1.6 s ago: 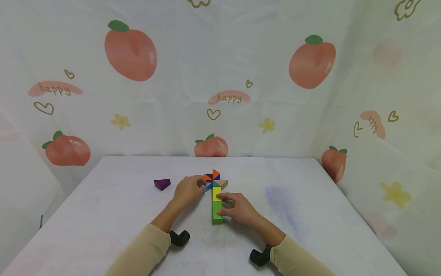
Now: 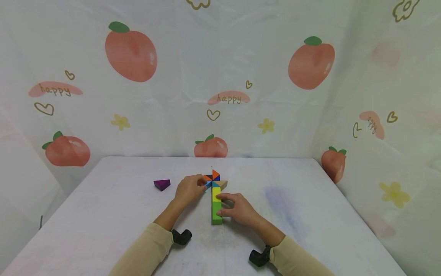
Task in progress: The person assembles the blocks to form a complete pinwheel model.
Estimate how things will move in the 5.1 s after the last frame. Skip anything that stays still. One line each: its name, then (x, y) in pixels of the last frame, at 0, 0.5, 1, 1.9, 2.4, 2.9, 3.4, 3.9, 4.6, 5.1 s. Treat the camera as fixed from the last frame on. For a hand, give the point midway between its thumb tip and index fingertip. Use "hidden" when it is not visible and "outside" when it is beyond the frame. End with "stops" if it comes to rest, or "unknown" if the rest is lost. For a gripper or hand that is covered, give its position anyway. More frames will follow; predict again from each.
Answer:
purple triangular block: (162, 184) (162, 184) (162, 184) (163, 184) (162, 184) (163, 183) (171, 183) (185, 187) (192, 194) (192, 200)
left hand: (204, 187) (198, 181) (185, 180) (165, 185) (161, 186) (164, 185) (171, 184) (187, 190) (194, 195) (189, 195)

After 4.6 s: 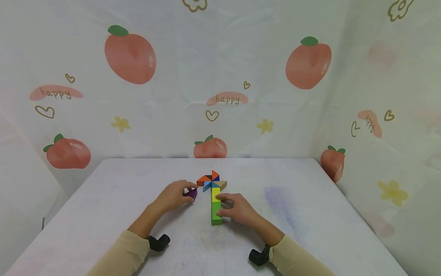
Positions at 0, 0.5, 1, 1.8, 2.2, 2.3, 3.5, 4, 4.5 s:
purple triangular block: (191, 194) (191, 199) (189, 200) (196, 198) (202, 195) (203, 194) (207, 194) stops
left hand: (193, 195) (188, 196) (188, 200) (194, 200) (200, 195) (200, 195) (206, 198) stops

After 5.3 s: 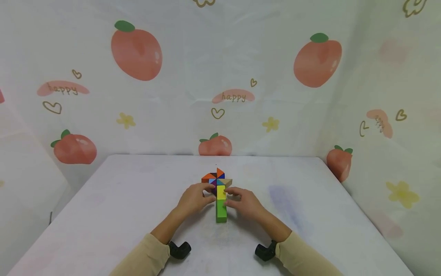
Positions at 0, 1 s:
right hand: (221, 197) (217, 189)

